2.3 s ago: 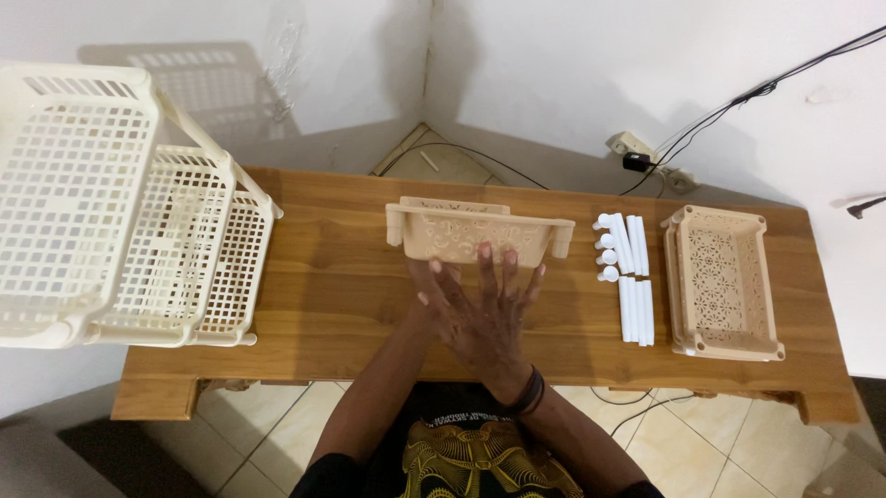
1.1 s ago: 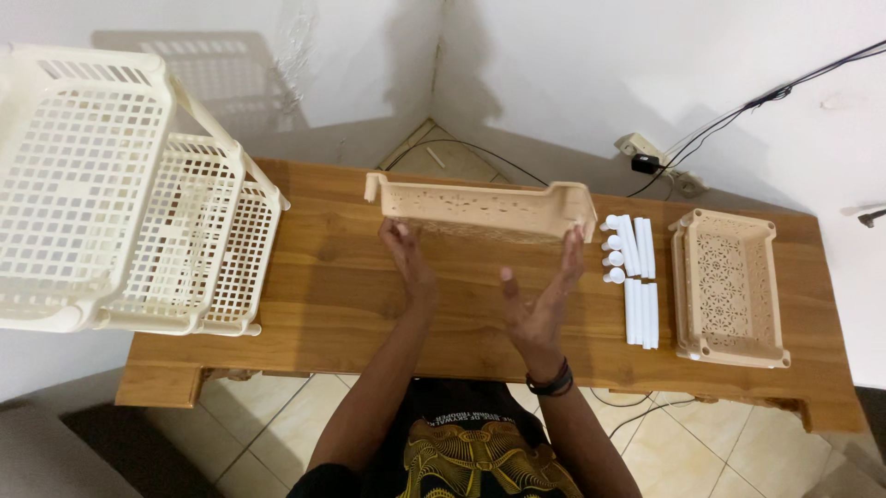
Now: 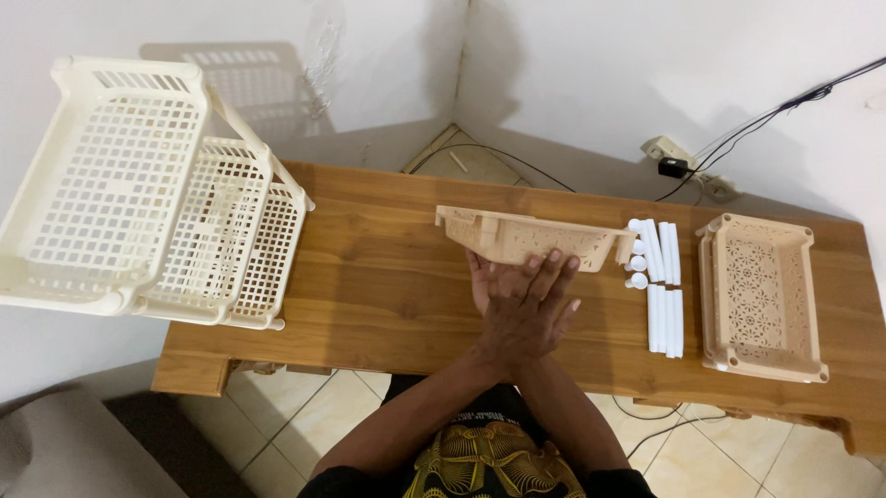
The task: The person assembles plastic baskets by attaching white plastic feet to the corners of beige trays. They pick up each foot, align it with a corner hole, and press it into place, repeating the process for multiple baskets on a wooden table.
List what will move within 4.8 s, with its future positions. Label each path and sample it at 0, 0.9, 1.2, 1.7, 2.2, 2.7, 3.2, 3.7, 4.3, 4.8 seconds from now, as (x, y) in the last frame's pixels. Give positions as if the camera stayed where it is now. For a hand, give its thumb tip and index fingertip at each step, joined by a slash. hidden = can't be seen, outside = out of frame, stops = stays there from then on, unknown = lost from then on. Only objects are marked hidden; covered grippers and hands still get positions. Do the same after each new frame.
beige perforated plastic tray: (533, 239) (530, 233) (506, 222) (510, 225) (486, 230) (474, 260) (471, 265) stops
left hand: (578, 304)/(572, 264) (560, 294)/(544, 255) (525, 277)/(486, 237) (463, 258)/(405, 225) (433, 254)/(401, 222) (431, 267)/(409, 243) (430, 271)/(405, 245) (430, 271)/(404, 245) (428, 272)/(403, 245) (454, 276)/(439, 244)
right hand: (525, 268)/(518, 236) (562, 266)/(528, 241) (594, 269)/(579, 247) (590, 280)/(606, 241) (564, 271)/(573, 242) (536, 280)/(546, 263) (525, 282)/(538, 261) (524, 282)/(541, 263) (523, 283)/(540, 262) (526, 284)/(543, 253)

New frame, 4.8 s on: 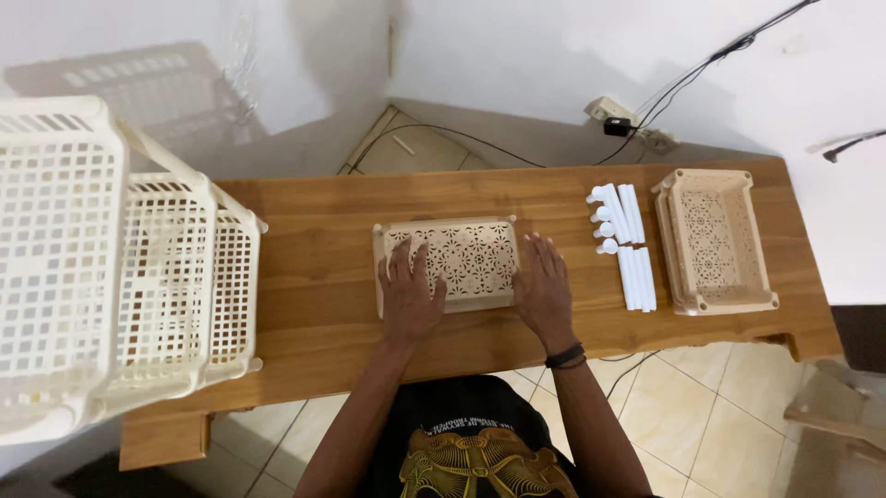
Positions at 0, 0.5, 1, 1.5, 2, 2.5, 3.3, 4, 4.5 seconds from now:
white plastic foot: (606, 246) (606, 246) (606, 246) (606, 246) (606, 246) (606, 246) (592, 245) (626, 235) (640, 232)
left hand: (443, 276)/(422, 246) (446, 284)/(429, 253) (509, 275)/(488, 250) (589, 269)/(566, 243) (614, 277)/(592, 247) (602, 271)/(595, 245) (576, 256)/(573, 243) (606, 248)/(604, 228) (619, 248)/(609, 227)
right hand: (517, 272)/(529, 238) (537, 269)/(548, 238) (588, 260)/(602, 231) (639, 255)/(657, 226) (630, 261)/(639, 239) (612, 261)/(623, 243) (583, 252)/(594, 240) (614, 241)/(627, 225) (628, 238)/(638, 220)

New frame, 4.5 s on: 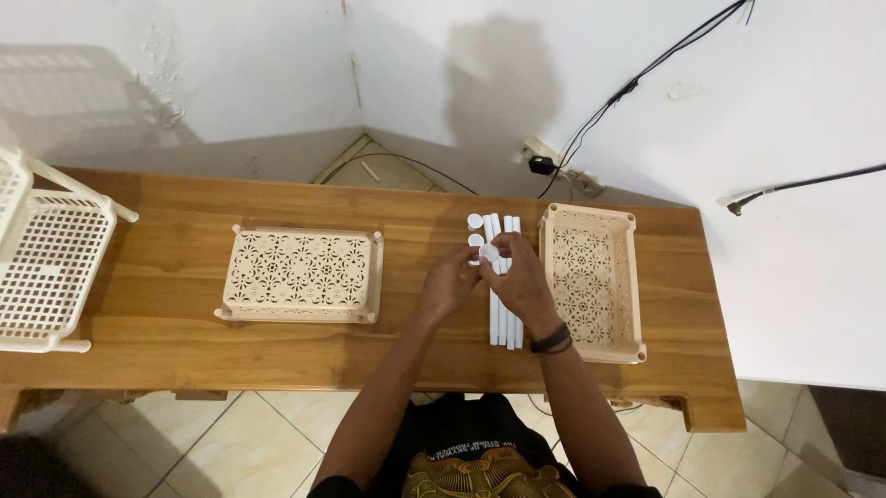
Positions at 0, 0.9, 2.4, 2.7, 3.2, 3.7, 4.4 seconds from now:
white plastic foot: (489, 253) (498, 276) (486, 267) stops
left hand: (485, 271)/(480, 249) (485, 284)/(498, 281) (470, 271)/(483, 272) (469, 258)/(485, 255) (483, 246)/(497, 243) (482, 249)/(494, 244) (478, 252)/(485, 243)
right hand: (482, 260)/(497, 243) (512, 262)/(506, 270) (492, 261)/(488, 254) (490, 270)/(487, 255) (512, 269)/(494, 264) stops

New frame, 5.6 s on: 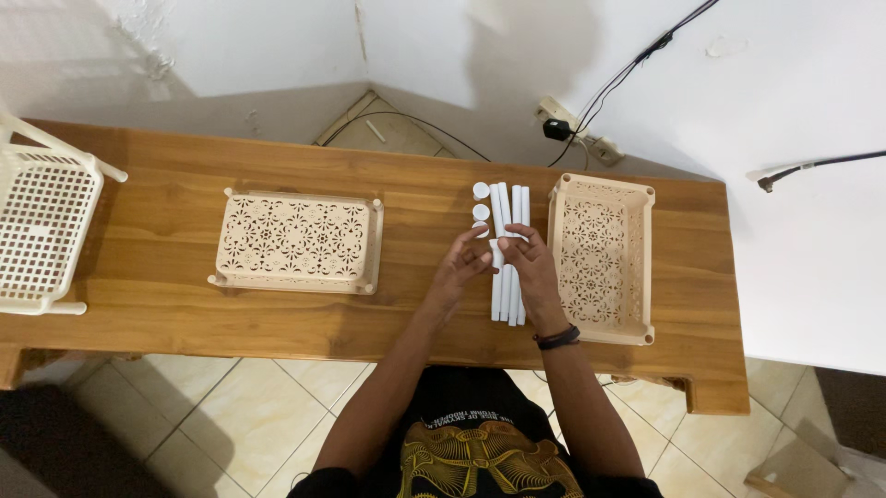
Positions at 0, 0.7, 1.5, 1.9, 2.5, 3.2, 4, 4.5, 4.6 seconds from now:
white plastic foot: (496, 252) (485, 248) (483, 248) (477, 249) (482, 252) (493, 261) stops
left hand: (487, 258)/(486, 231) (474, 248)/(479, 235) (472, 257)/(477, 235) (463, 249)/(477, 228) (471, 250)/(486, 237) (483, 273)/(489, 267) (481, 266)/(486, 263) (480, 255)/(487, 270) (477, 253)/(484, 267)
right hand: (502, 242)/(504, 229) (485, 260)/(487, 244) (496, 255)/(497, 240) (483, 264)/(487, 248) (477, 268)/(485, 248) (501, 249)/(493, 249) (498, 259)/(478, 262) (498, 260)/(481, 274) (498, 261)/(482, 267)

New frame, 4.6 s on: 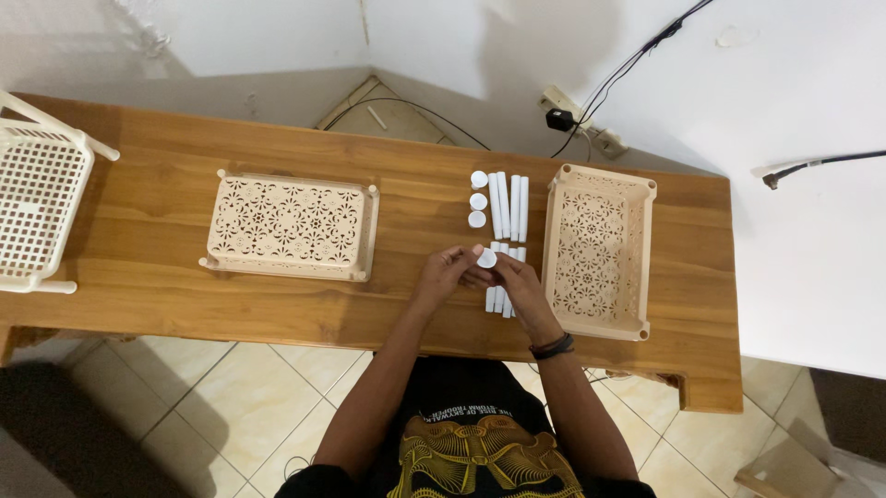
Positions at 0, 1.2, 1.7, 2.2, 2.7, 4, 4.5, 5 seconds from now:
white plastic foot: (486, 259) (494, 267) (496, 265) (488, 263) (485, 266) (468, 264) (397, 258) (309, 247)
left hand: (475, 248)/(482, 262) (489, 275)/(496, 255) (499, 276)/(498, 260) (490, 274)/(489, 253) (478, 275)/(487, 255) (470, 278)/(463, 257) (394, 273)/(391, 252) (307, 261)/(303, 243)
right hand: (496, 256)/(480, 262) (506, 256)/(491, 269) (511, 260)/(493, 272) (502, 264)/(486, 262) (495, 263)/(486, 253) (472, 277)/(474, 253) (403, 270)/(406, 248) (312, 259)/(318, 238)

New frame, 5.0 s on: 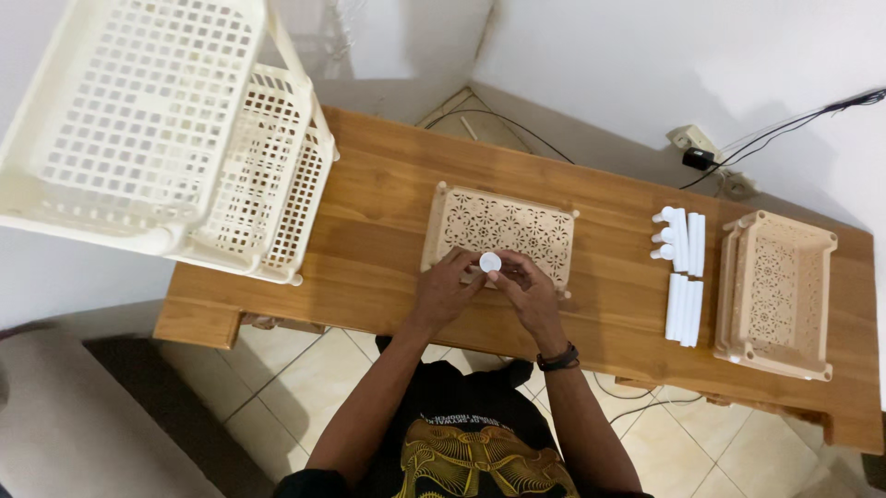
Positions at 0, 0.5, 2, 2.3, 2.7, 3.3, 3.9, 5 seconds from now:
white plastic foot: (489, 263) (445, 256) (435, 266) (435, 266) (433, 269) (435, 267) hidden hidden
left hand: (488, 276)/(481, 258) (443, 270)/(437, 252) (430, 277)/(430, 260) (429, 279)/(430, 261) (428, 278)/(430, 260) (430, 277)/(432, 264) (455, 282)/(448, 244) (470, 277)/(452, 238)
right hand: (493, 275)/(495, 254) (448, 269)/(449, 248) (434, 277)/(439, 259) (434, 277)/(439, 259) (433, 278)/(437, 260) (436, 276)/(443, 258) (472, 275)/(499, 245) (471, 280)/(502, 246)

